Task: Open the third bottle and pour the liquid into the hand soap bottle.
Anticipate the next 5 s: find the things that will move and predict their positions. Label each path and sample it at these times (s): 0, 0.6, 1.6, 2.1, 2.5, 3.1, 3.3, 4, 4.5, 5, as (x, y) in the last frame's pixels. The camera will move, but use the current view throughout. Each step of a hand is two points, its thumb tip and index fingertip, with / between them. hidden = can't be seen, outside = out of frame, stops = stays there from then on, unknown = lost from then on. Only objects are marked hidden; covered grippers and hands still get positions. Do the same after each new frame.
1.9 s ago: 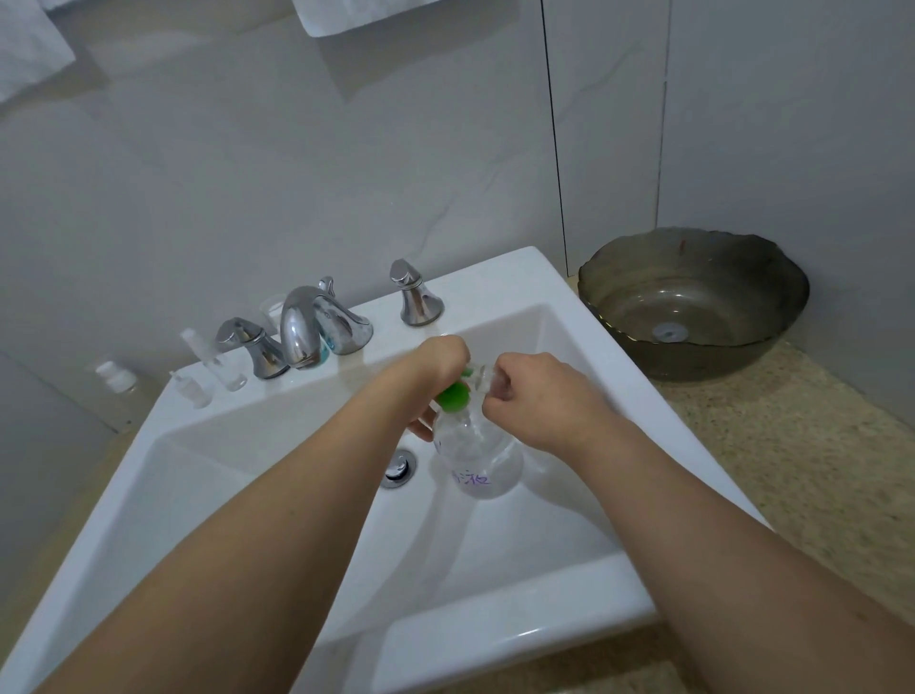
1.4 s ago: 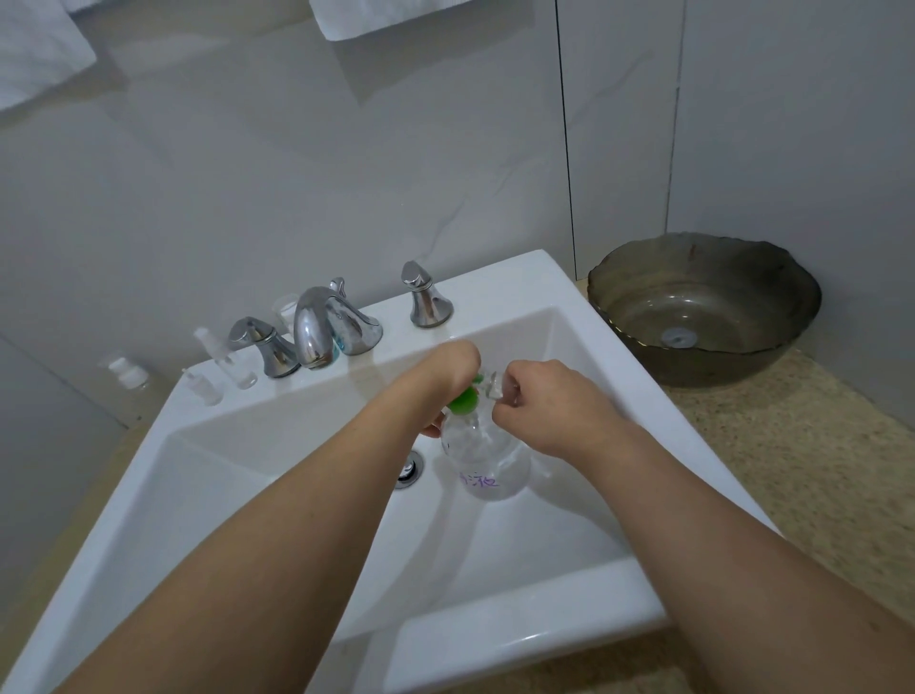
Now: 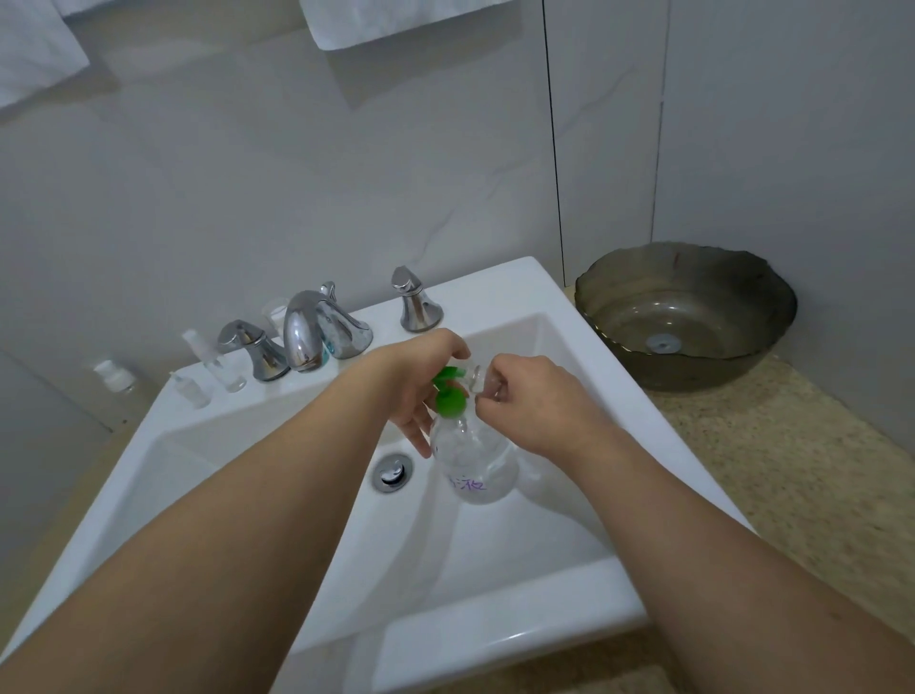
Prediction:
left hand: (463, 363)/(460, 403) (447, 385)/(458, 409) (450, 374)/(458, 401) (443, 378)/(455, 404) (457, 336)/(450, 391) (444, 382)/(460, 403) (445, 379)/(461, 399) (452, 380)/(463, 405) (449, 383)/(460, 407) (456, 350)/(456, 389)

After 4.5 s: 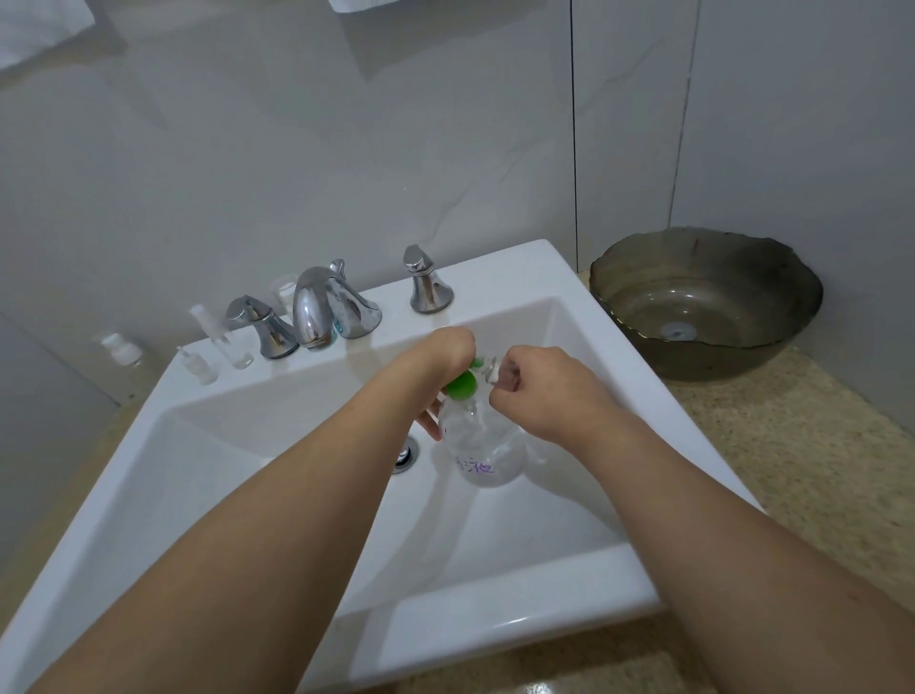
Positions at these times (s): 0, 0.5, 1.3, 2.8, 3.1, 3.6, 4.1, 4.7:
left hand: (459, 365)/(469, 390) (466, 332)/(465, 372) (466, 353)/(462, 381) (479, 335)/(463, 378) (467, 353)/(459, 385) (457, 367)/(464, 392) (465, 337)/(470, 390) (452, 370)/(464, 397)

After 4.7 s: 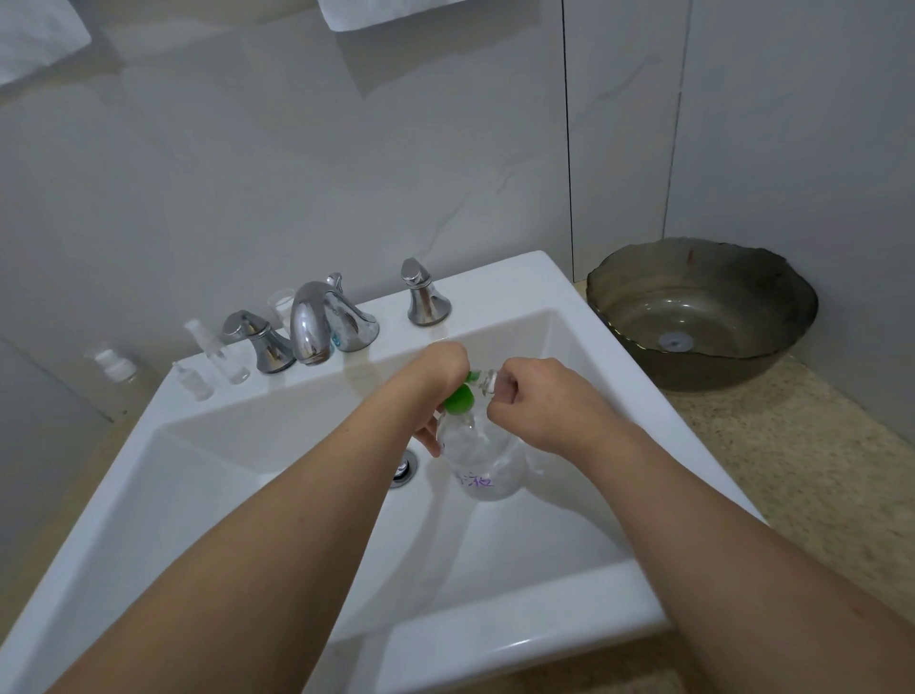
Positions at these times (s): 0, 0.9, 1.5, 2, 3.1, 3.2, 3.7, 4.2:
left hand: (450, 383)/(463, 410) (451, 379)/(467, 402) (469, 346)/(462, 393) (450, 377)/(465, 400) (460, 353)/(470, 396) (460, 354)/(471, 396) (461, 356)/(472, 392) (461, 347)/(462, 387)

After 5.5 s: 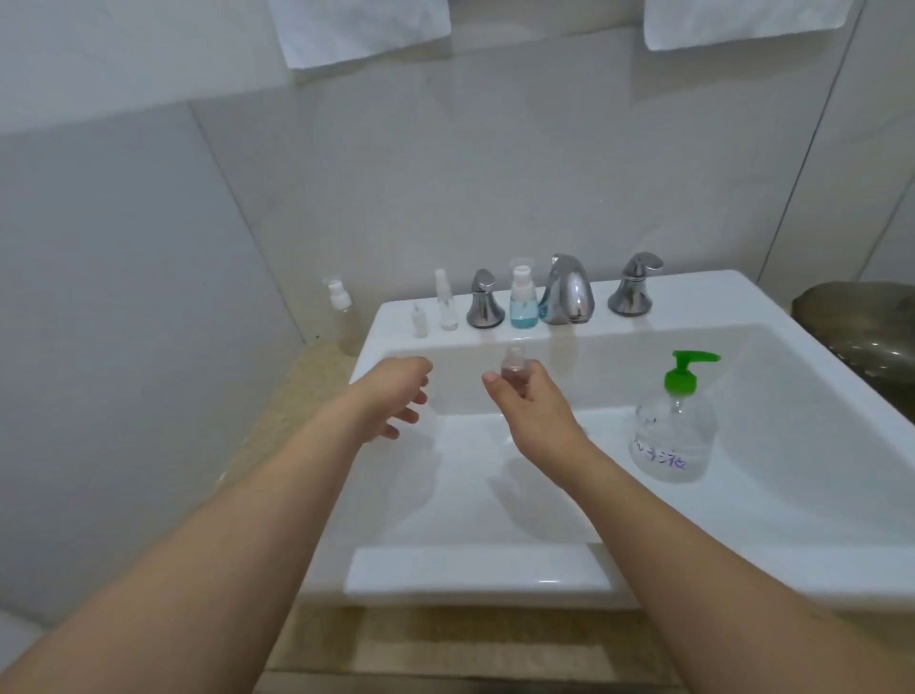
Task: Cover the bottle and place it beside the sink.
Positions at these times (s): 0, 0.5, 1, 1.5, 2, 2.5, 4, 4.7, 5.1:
small clear spray bottle: (515, 371) (481, 358) (483, 369) (484, 368) (471, 378) (471, 380) stops
small white spray cap: (420, 322) (420, 322) (416, 314) (445, 319) (444, 354) (444, 361) (452, 373) stops
left hand: (426, 364)/(429, 384) (412, 327)/(390, 313) (424, 315)/(424, 327) (449, 319)/(446, 321) (447, 337)/(436, 364) (462, 353)/(436, 376) (457, 358)/(451, 366) (454, 359)/(450, 366) (454, 368)/(451, 368)
right hand: (490, 366)/(499, 370) (457, 358)/(467, 362) (458, 370)/(470, 378) (465, 375)/(477, 378) (457, 388)/(472, 392) (458, 392)/(471, 391) (458, 395)/(472, 396) stops

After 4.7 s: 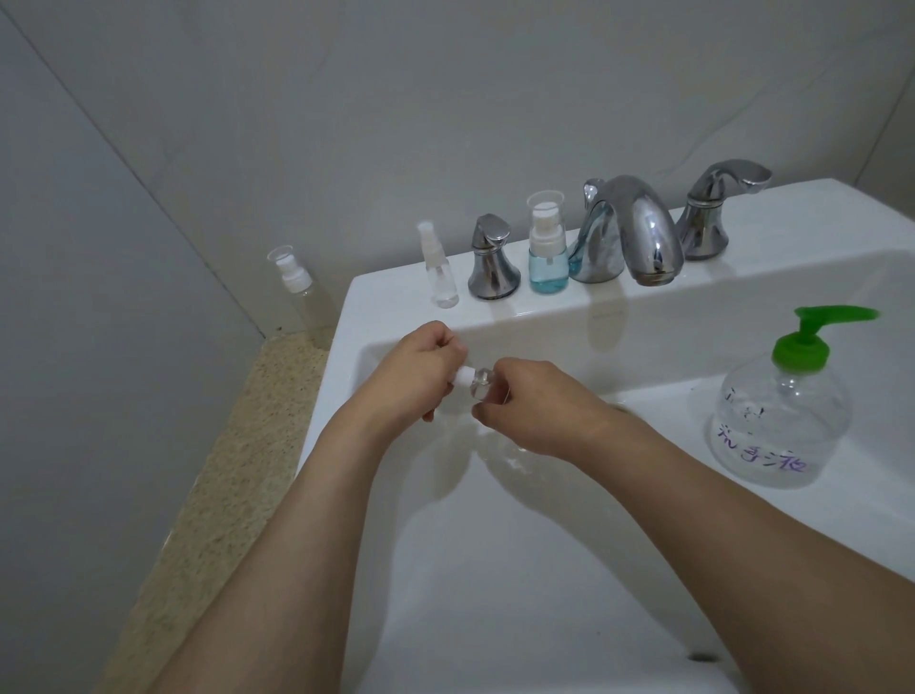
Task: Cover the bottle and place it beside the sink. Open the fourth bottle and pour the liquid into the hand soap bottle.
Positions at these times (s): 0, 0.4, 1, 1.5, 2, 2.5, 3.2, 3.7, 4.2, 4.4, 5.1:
small clear spray bottle: (486, 384) (486, 386) (471, 367) (461, 333) (405, 292) stops
small white spray cap: (462, 375) (461, 377) (437, 356) (426, 319) (364, 241) (390, 244) stops
larger clear travel bottle: (315, 315) (315, 315) (315, 315) (315, 315) (315, 315) (315, 315) (315, 315) (315, 315) (289, 299) (300, 295) (514, 376)
white pump top with clear cover: (292, 270) (292, 270) (292, 270) (292, 270) (292, 270) (292, 270) (292, 270) (292, 270) (256, 250) (250, 215) (466, 339)
left hand: (460, 348)/(456, 359) (463, 364)/(458, 362) (437, 325)/(431, 350) (428, 293)/(420, 325) (383, 249)/(384, 262) (413, 290)/(404, 264) (326, 318)/(312, 295) (292, 272)/(257, 276) (273, 260)/(261, 262) (281, 238)/(257, 222) (494, 359)/(473, 331)
right hand: (477, 403)/(495, 403) (477, 404)/(494, 404) (462, 383)/(482, 358) (477, 313)/(471, 348) (462, 343)/(463, 343) (459, 366)/(468, 327) (398, 387)/(408, 331) (344, 362)/(346, 317) (359, 371)/(362, 322) (392, 380)/(395, 320) (519, 420)/(525, 378)

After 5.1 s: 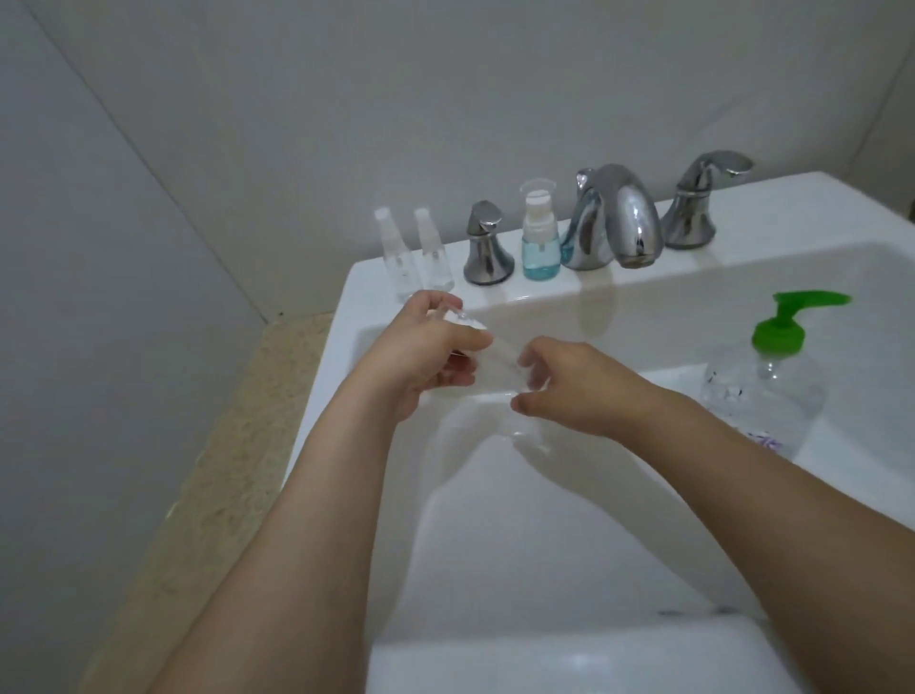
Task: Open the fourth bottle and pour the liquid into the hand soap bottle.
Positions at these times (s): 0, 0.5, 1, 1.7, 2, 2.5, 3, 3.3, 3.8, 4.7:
larger clear travel bottle: (505, 359) (521, 381) (525, 375) (533, 384) (538, 395) (536, 390) (534, 393) (530, 385) (537, 366) (356, 307)
white pump top with clear cover: (459, 322) (481, 359) (482, 367) (491, 378) (492, 398) (486, 398) (483, 401) (481, 396) (471, 392) (264, 359)
left hand: (486, 341)/(466, 315) (509, 371)/(492, 356) (501, 335)/(486, 369) (511, 367)/(503, 359) (505, 354)/(494, 405) (513, 362)/(494, 418) (501, 372)/(492, 420) (528, 361)/(497, 414) (503, 357)/(480, 406) (283, 359)/(275, 366)
right hand: (509, 401)/(516, 362) (536, 411)/(526, 385) (543, 396)/(527, 373) (556, 399)/(536, 376) (563, 401)/(539, 383) (558, 398)/(534, 377) (558, 393)/(529, 374) (561, 387)/(533, 369) (566, 381)/(549, 354) (353, 351)/(360, 314)

